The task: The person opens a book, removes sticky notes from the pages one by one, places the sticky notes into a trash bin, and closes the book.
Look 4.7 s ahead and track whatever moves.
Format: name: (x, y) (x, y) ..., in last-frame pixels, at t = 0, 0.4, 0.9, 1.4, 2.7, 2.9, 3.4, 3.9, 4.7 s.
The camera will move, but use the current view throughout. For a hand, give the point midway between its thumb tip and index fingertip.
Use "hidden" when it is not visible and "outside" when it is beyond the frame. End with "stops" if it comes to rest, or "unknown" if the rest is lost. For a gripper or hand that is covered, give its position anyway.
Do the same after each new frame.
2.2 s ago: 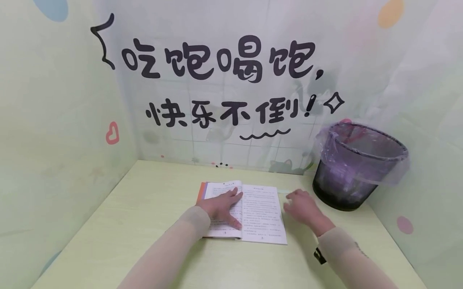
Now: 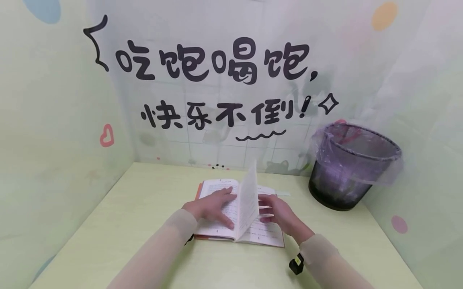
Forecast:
left hand: (229, 209) (214, 196) (198, 192) (215, 190) (236, 208) stops
right hand: (253, 196) (238, 209) (229, 214) (226, 213) (248, 211) (265, 207) (269, 210) (263, 207) (254, 205)

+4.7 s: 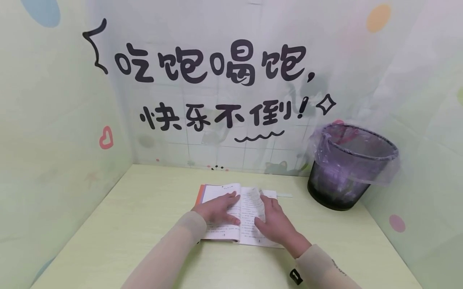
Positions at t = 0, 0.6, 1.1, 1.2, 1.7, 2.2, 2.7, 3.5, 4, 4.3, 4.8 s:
right hand: (253, 206) (261, 194) (245, 205) (243, 206) (233, 214) (233, 213) (235, 213) (270, 211) (265, 212) stops

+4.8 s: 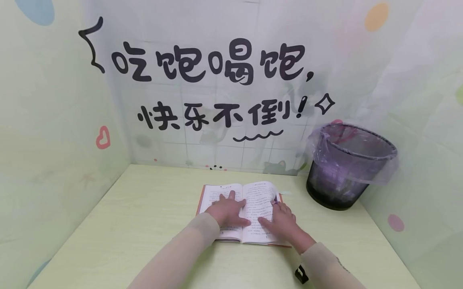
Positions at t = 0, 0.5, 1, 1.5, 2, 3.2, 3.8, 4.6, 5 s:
left hand: (241, 211) (241, 210) (241, 210) (233, 207) (204, 203) (239, 204) (245, 215) (245, 215) unknown
right hand: (261, 209) (262, 201) (276, 196) (268, 201) (239, 210) (233, 222) (254, 214) (262, 218) (261, 217)

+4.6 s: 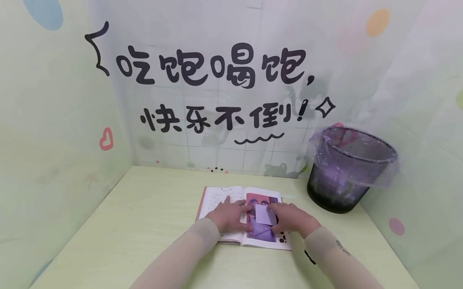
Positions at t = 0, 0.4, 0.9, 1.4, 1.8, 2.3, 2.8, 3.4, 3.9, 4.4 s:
pale purple square sticky note: (265, 214) (264, 214) (262, 212) (271, 193) (298, 154) (347, 137) hidden hidden hidden hidden
right hand: (263, 220) (262, 219) (262, 215) (271, 196) (300, 163) (349, 147) (336, 146) (289, 174) (278, 196) (280, 196)

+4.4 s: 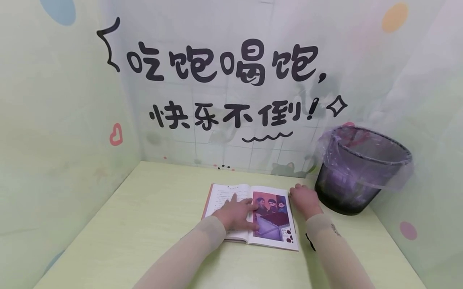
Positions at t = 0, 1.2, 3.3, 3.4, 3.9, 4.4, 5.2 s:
orange paperback book: (250, 217) (251, 216) (226, 211) stops
light blue sticky tab: (289, 193) (301, 160) hidden hidden hidden hidden hidden
left hand: (253, 216) (253, 216) (175, 191) (175, 191) (180, 190) (187, 188) (208, 204)
right hand: (287, 195) (295, 164) (295, 191) (293, 192) (286, 196) (277, 199) (258, 207)

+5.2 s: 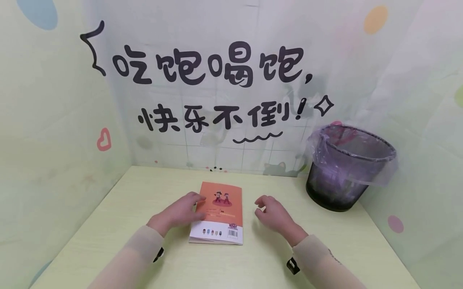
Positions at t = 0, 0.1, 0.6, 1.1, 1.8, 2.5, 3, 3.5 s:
orange paperback book: (218, 213) (219, 213) (220, 214) (227, 217) (282, 213) (266, 226) (264, 229) (261, 230)
left hand: (199, 207) (199, 210) (199, 213) (205, 216) (177, 197) (178, 196) (188, 205) (233, 233)
right hand: (250, 208) (246, 211) (235, 220) (236, 220) (281, 198) (243, 221) (266, 223) (266, 244)

